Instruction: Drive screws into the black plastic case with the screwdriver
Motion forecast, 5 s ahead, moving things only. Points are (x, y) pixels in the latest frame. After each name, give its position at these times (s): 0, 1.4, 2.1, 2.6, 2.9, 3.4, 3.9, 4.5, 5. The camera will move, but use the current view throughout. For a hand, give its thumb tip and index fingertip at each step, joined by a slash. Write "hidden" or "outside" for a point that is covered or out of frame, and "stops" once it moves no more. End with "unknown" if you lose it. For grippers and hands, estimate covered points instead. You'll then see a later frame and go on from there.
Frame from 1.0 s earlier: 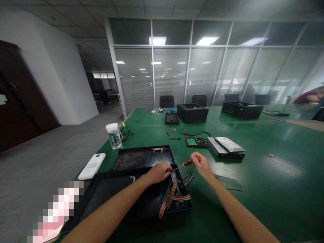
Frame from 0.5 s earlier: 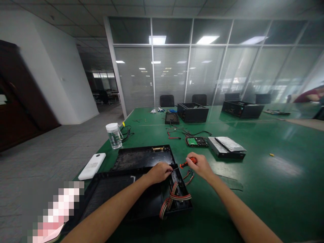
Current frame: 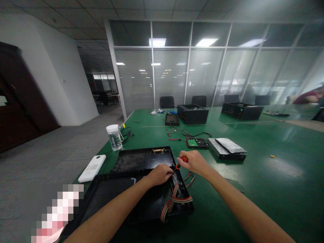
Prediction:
orange and black screwdriver: (179, 165) (177, 165) (203, 146) (196, 180) (193, 239) (192, 223) (188, 194) (186, 172) (194, 166)
black plastic case panel with ribbon cables: (134, 198) (134, 198) (134, 196) (134, 197) (133, 198) (137, 198) (137, 157) stops
black plastic cover with brass-colored strip: (144, 159) (144, 159) (144, 159) (144, 159) (145, 160) (143, 157) (143, 187) (140, 194) (140, 190)
left hand: (172, 176)/(174, 176) (172, 176)/(174, 176) (171, 173)/(174, 174) (158, 186)/(154, 182) (161, 160)/(157, 161) (151, 169)/(152, 167) (149, 214)/(149, 214) (164, 202)/(161, 190) (169, 173)/(170, 175)
right hand: (178, 159)/(182, 160) (175, 153)/(183, 156) (208, 153)/(205, 156) (187, 180)/(188, 184) (193, 230)/(187, 216) (197, 213)/(194, 210) (173, 170)/(166, 165) (187, 169)/(184, 165) (190, 165)/(186, 164)

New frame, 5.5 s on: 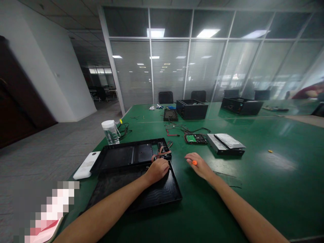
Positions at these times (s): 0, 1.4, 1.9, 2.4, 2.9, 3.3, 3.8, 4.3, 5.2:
orange and black screwdriver: (193, 162) (183, 162) (179, 161) (171, 155) (170, 156) (171, 156) (172, 158) (203, 142) (196, 239)
black plastic cover with brass-colored strip: (136, 187) (136, 187) (136, 187) (136, 187) (136, 187) (136, 187) (136, 187) (136, 187) (139, 203)
left hand: (169, 167)/(168, 169) (167, 169)/(168, 162) (168, 169)/(169, 162) (167, 169)/(168, 162) (167, 169)/(169, 162) (167, 169)/(169, 162) (167, 169)/(169, 163) (169, 171)/(170, 171) (144, 168)/(146, 164)
right hand: (188, 161)/(184, 159) (190, 158)/(190, 160) (181, 156)/(183, 158) (167, 148)/(174, 151) (168, 147)/(173, 148) (168, 148)/(174, 149) (170, 148)/(177, 152) (210, 145)/(205, 150) (193, 221)/(189, 219)

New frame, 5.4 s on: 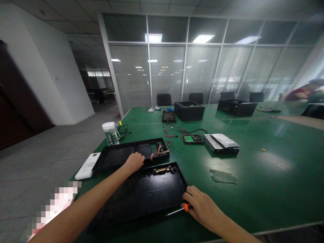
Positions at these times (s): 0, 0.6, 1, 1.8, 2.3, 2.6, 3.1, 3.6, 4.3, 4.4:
orange and black screwdriver: (184, 209) (182, 171) (182, 157) (178, 161) (178, 161) (186, 153) (188, 151) (185, 145) (178, 158) (177, 158)
black plastic case panel with ribbon cables: (133, 153) (136, 163) (132, 188) (131, 188) stops
black plastic cover with brass-colored strip: (140, 194) (140, 165) (140, 152) stops
left hand: (142, 164)/(143, 161) (145, 184)/(145, 182) (139, 215)/(142, 215) (149, 165)/(149, 167) (165, 162)/(164, 162) (165, 162)/(165, 163) (165, 164)/(165, 164) (163, 166)/(166, 165) stops
right hand: (193, 206)/(186, 204) (166, 170)/(165, 164) (185, 159)/(185, 155) (181, 163)/(180, 162) (177, 162)/(174, 159) (183, 154)/(183, 157) (185, 152)/(186, 155) (189, 153)/(188, 148) (183, 153)/(183, 155) (181, 152)/(182, 155)

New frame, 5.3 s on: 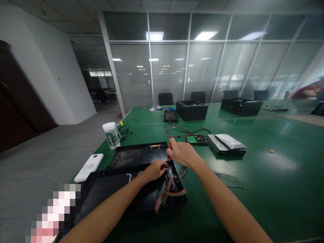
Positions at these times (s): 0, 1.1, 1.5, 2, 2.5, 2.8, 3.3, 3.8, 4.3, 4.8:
orange and black screwdriver: (169, 157) (199, 142) (206, 155) (195, 227) (187, 200) (186, 182) (185, 163) (186, 158) (186, 158) (187, 152)
black plastic case panel with ribbon cables: (130, 191) (130, 191) (130, 191) (135, 196) (137, 190) (136, 176) (134, 158) stops
black plastic cover with brass-colored strip: (140, 155) (140, 155) (140, 155) (140, 155) (135, 152) (130, 172) (134, 196) (138, 193) stops
left hand: (165, 170)/(168, 170) (165, 170)/(168, 170) (160, 168)/(161, 169) (155, 165)/(152, 162) (147, 165)/(148, 162) (146, 192)/(148, 189) (150, 221)/(151, 220) (168, 177)/(170, 174) (170, 171)/(172, 173) (171, 173)/(171, 175)
right hand: (168, 147)/(171, 145) (208, 146)/(204, 150) (197, 154)/(196, 161) (199, 218)/(193, 212) (194, 200)/(189, 195) (173, 168)/(171, 166) (190, 162)/(185, 157) (188, 159)/(185, 159) (186, 159)/(184, 160) (188, 154)/(187, 149)

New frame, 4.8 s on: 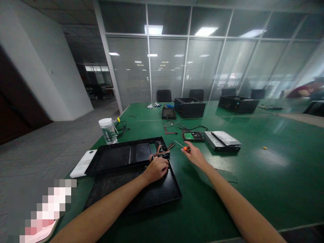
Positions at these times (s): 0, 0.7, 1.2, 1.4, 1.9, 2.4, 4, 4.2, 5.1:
orange and black screwdriver: (184, 148) (180, 155) (179, 156) (178, 156) (169, 156) (171, 154) (173, 204) (190, 221) (174, 150)
black plastic case panel with ribbon cables: (131, 154) (131, 154) (131, 154) (131, 154) (131, 154) (131, 154) (131, 154) (131, 153) (128, 186)
black plastic cover with brass-colored strip: (134, 188) (134, 188) (134, 188) (134, 188) (134, 188) (134, 188) (132, 190) (143, 198) (136, 152)
left hand: (167, 168)/(168, 170) (166, 167)/(169, 159) (166, 168)/(169, 158) (167, 167)/(169, 158) (166, 167)/(168, 158) (166, 167)/(169, 159) (160, 158)/(163, 155) (144, 166)/(143, 162) (138, 218)/(138, 216)
right hand: (185, 150)/(184, 145) (185, 148)/(185, 150) (184, 149)/(184, 151) (182, 150)/(183, 151) (164, 145)/(173, 148) (168, 145)/(174, 146) (179, 200)/(175, 196) (195, 217)/(191, 213) (172, 163)/(169, 157)

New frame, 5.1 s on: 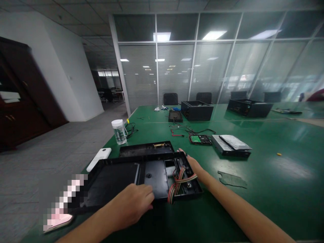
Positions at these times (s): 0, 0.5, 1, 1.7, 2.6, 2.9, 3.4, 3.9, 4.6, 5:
orange and black screwdriver: (181, 151) (196, 154) (188, 162) (183, 164) (195, 148) (188, 149) (185, 159) (185, 159) (175, 155) (174, 154)
left hand: (150, 206)/(149, 205) (153, 215)/(152, 202) (158, 166)/(159, 166) (169, 161)/(170, 162) (171, 166)/(174, 167) stops
right hand: (179, 162)/(177, 157) (194, 155)/(191, 154) (189, 165)/(191, 168) (181, 168)/(186, 175) (194, 153)/(194, 154) (196, 153)/(195, 150) (191, 156)/(191, 157) (191, 158)/(190, 158) (172, 146)/(178, 147) (173, 148)/(177, 148)

